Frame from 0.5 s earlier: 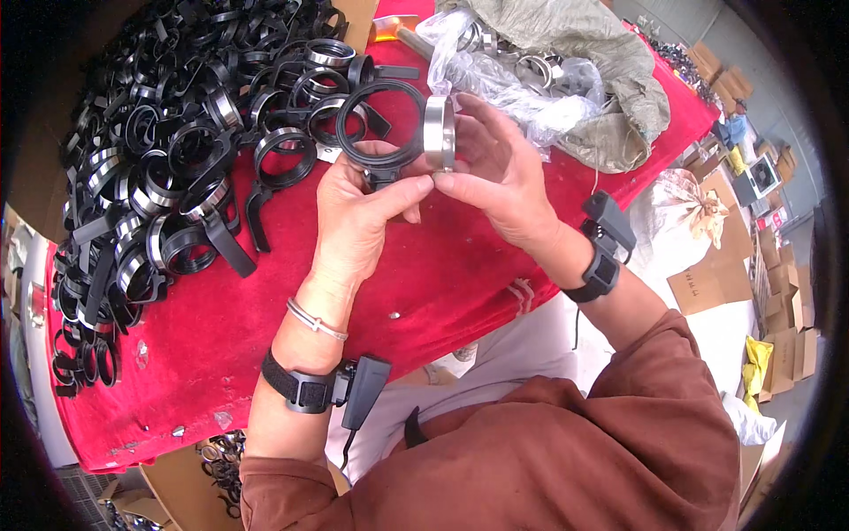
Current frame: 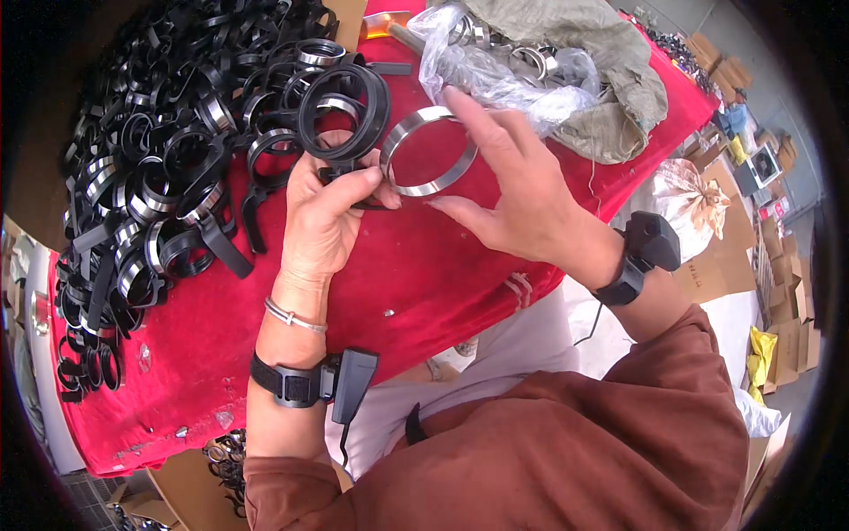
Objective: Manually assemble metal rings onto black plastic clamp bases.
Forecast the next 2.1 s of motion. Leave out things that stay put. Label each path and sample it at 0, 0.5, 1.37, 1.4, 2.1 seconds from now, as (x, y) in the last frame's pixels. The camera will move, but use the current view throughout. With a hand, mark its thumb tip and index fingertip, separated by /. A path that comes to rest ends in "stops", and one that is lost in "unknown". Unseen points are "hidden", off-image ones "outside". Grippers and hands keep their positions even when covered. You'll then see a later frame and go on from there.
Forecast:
black plastic clamp base: (344, 114) (365, 123) (405, 143) (404, 142) (281, 24)
shiny metal ring: (430, 151) (437, 165) (407, 142) (407, 140) (281, 24)
left hand: (370, 172)/(366, 146) (382, 159)/(381, 144) (382, 144)/(390, 120) (384, 145)/(391, 121) (375, 164)/(373, 146)
right hand: (455, 202)/(455, 99) (458, 206)/(447, 139) (424, 166)/(414, 99) (420, 153)/(417, 100) outside/(330, 17)

